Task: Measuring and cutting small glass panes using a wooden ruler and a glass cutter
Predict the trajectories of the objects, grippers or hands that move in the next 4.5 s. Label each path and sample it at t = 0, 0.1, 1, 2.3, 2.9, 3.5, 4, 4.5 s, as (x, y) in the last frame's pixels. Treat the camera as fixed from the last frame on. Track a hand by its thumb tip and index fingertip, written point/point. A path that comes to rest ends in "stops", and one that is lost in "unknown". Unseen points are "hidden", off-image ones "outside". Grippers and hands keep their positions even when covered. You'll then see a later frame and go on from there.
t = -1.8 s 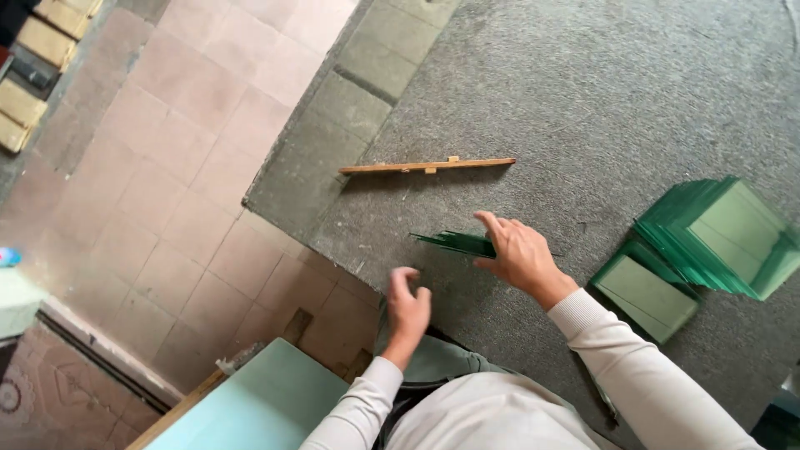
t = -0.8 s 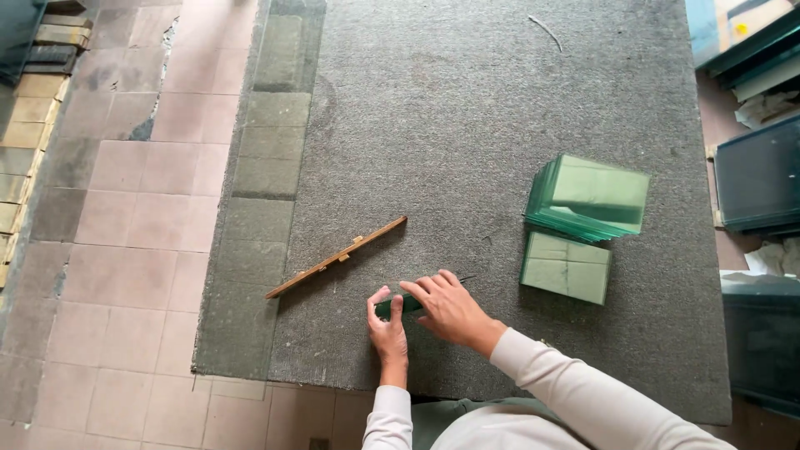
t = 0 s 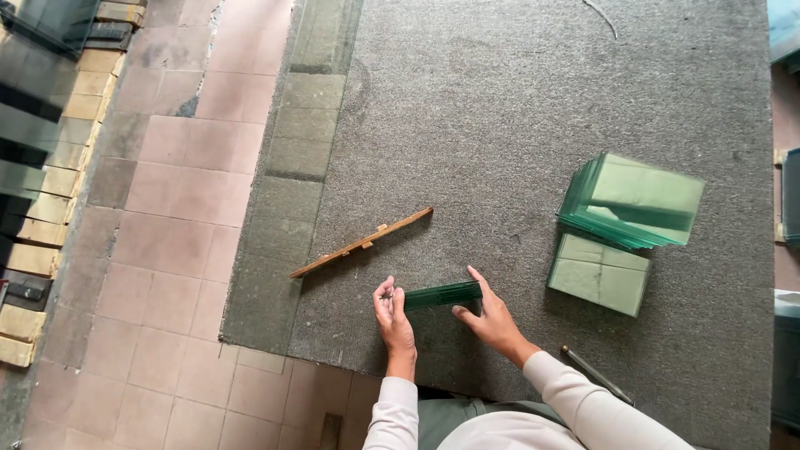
bunch of small green glass panes: (440, 295) (435, 296) (430, 282) (591, 267) (594, 258) stops
wooden ruler with stop blocks: (362, 243) (362, 243) (362, 243) (362, 243) (362, 243) (353, 239) (434, 258) (473, 274)
long clear glass strip: (296, 162) (296, 162) (296, 162) (296, 162) (296, 162) (279, 117) (318, 129) (367, 144)
left hand: (397, 289)/(389, 284) (408, 288)/(396, 279) (408, 295)/(384, 276) (612, 224)/(573, 230) (378, 286)/(362, 271) (235, 315)/(209, 314) unknown
right hand: (453, 312)/(469, 266) (454, 312)/(466, 265) (463, 288)/(473, 272) (645, 260)/(643, 268) unknown

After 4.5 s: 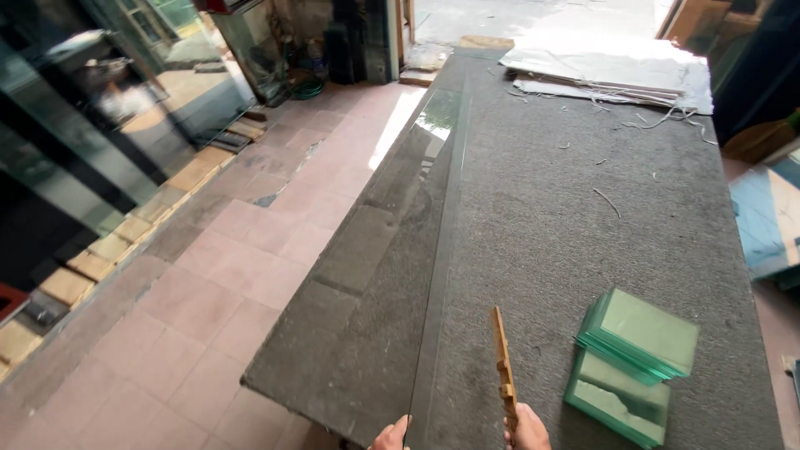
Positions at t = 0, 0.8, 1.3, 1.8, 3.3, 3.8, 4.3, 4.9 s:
wooden ruler with stop blocks: (506, 381) (534, 386) (514, 381) (511, 375) outside outside outside outside
pen-shaped metal glass cutter: hidden hidden hidden hidden outside (573, 449) outside outside
long clear glass strip: (440, 244) (445, 285) (441, 284) (463, 272) stops
left hand: (410, 436)/(409, 414) outside outside unknown
right hand: (519, 404)/(509, 415) (544, 392)/(529, 396) (522, 385)/(505, 392) (520, 375)/(502, 381) outside outside/(568, 449) outside outside

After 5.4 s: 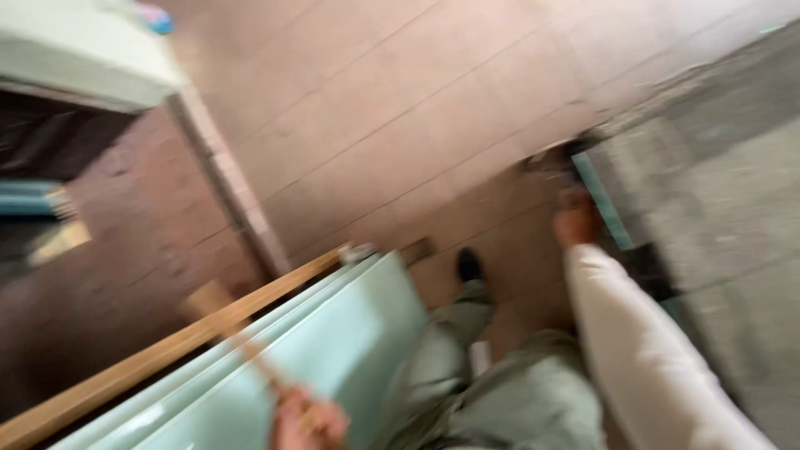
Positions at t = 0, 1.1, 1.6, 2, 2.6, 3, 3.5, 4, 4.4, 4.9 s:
wooden ruler with stop blocks: (269, 375) outside outside outside (645, 355) (658, 341) (657, 335) (652, 331) (656, 335) outside
left hand: (311, 384)/(329, 375) outside outside outside (703, 336)/(668, 340) (725, 323)/(689, 335) (721, 318)/(689, 329) (717, 312)/(680, 321) (725, 319)/(683, 328) outside
right hand: (578, 185)/(580, 188) outside outside outside outside outside outside outside outside outside

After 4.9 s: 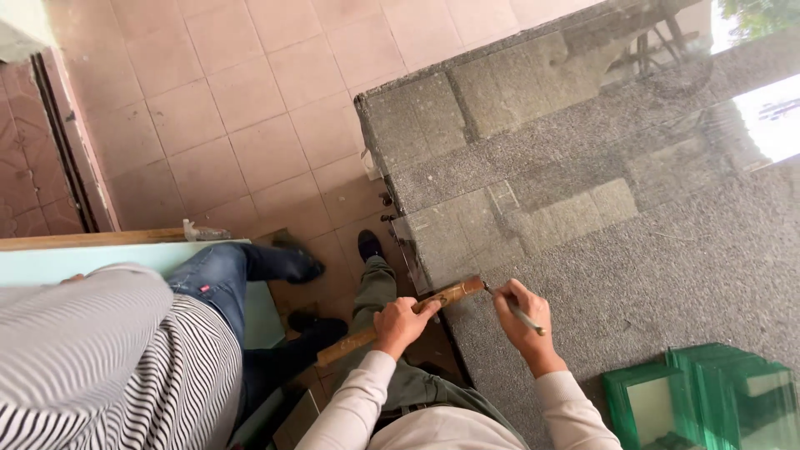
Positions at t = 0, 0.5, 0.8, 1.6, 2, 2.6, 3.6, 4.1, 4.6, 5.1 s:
wooden ruler with stop blocks: (400, 321) (396, 254) (317, 283) (366, 260) (368, 243) (369, 242) (391, 308) (384, 249) (356, 284) (354, 254)
pen-shaped metal glass cutter: (515, 309) (542, 349) (490, 327) (632, 321) (544, 233) (474, 216) (537, 323) (549, 348) (458, 317) (611, 335)
small clear glass pane: hidden hidden (445, 304) (545, 318) stops
small clear glass pane: hidden hidden hidden hidden hidden hidden hidden hidden (415, 289) (569, 322)
left hand: (437, 307)/(418, 319) (411, 241)/(408, 247) (339, 271)/(340, 276) (398, 243)/(386, 254) (405, 224)/(391, 241) (404, 224)/(389, 239) (423, 303)/(403, 303) (399, 243)/(397, 238) (379, 281)/(376, 283) (379, 236)/(369, 250)
right hand: (499, 298)/(499, 303) (529, 340)/(511, 334) (472, 317)/(454, 317) (615, 317)/(606, 326) (529, 220)/(516, 223) (458, 210)/(463, 210) (519, 310)/(521, 319) (539, 337)/(519, 330) (434, 319)/(432, 307) (586, 335)/(580, 336)

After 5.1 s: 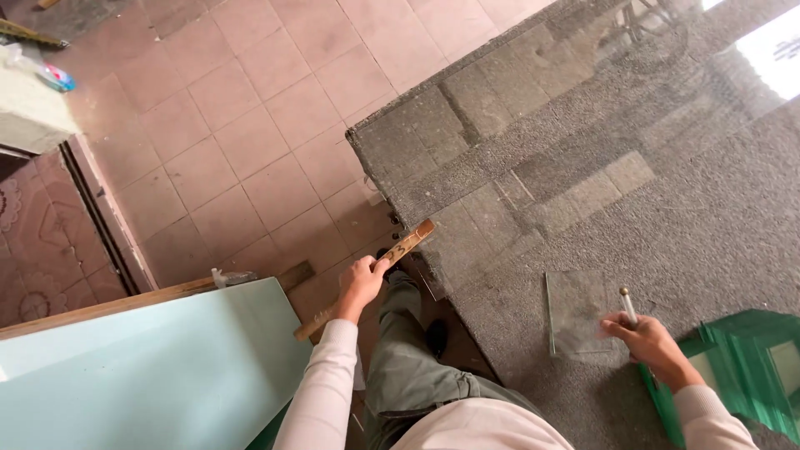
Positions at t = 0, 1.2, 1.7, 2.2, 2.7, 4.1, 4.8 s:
wooden ruler with stop blocks: (365, 280) (370, 251) (370, 251) (413, 324) (397, 264) (408, 257) (409, 253)
pen-shaped metal glass cutter: (631, 319) (463, 211) (458, 215) (520, 301) (567, 351) (622, 344) (506, 294)
long clear glass strip: (612, 153) (612, 153) (612, 153) (612, 153) (622, 155) (625, 145) (634, 159)
small clear glass pane: (585, 312) (574, 296) stops
small clear glass pane: hidden hidden hidden hidden hidden (572, 310) (537, 317)
left hand: (386, 259)/(379, 273) (400, 229)/(388, 245) (402, 230)/(387, 246) (448, 307)/(429, 322) (414, 245)/(412, 251) (424, 245)/(410, 253) (422, 236)/(419, 228)
right hand: (605, 322)/(601, 324) (445, 207)/(451, 207) (446, 210)/(451, 212) (500, 289)/(506, 292) (547, 339)/(546, 346) (598, 331)/(592, 331) (491, 285)/(491, 275)

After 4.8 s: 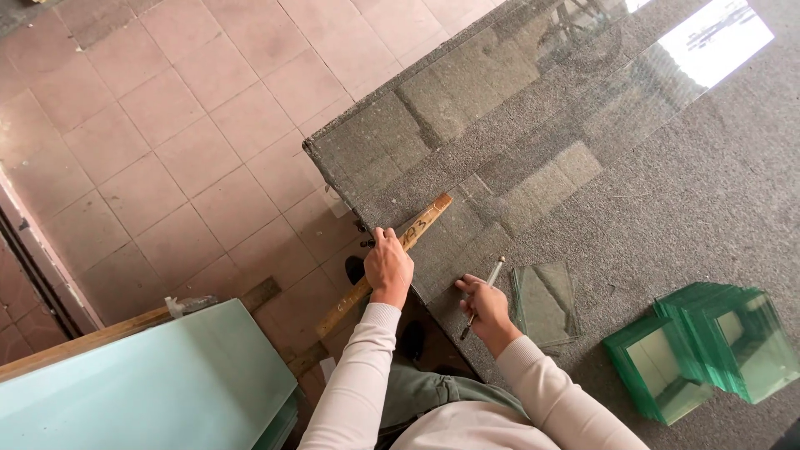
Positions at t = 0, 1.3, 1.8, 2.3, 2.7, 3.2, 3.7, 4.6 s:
wooden ruler with stop blocks: (384, 266) (350, 284) (346, 278) (348, 276) (363, 300) (398, 340) (382, 283) (324, 337)
pen-shaped metal glass cutter: (482, 297) (463, 212) (442, 222) (438, 229) (456, 252) (516, 315) (547, 354) (462, 332)
long clear glass strip: (588, 156) (558, 167) (558, 167) (558, 167) (558, 167) (558, 167) (575, 167) (570, 162)
left hand: (396, 247)/(392, 240) (371, 265)/(365, 274) (375, 252)/(366, 270) (376, 249)/(367, 268) (395, 269)/(383, 289) (432, 323)/(411, 333) (396, 275)/(394, 281) (348, 328)/(348, 329)
right hand: (467, 290)/(466, 279) (449, 199)/(442, 213) (426, 220)/(424, 217) (422, 228)/(427, 227) (441, 248)/(446, 251) (502, 311)/(503, 313) (526, 342)/(525, 347) (441, 337)/(434, 327)

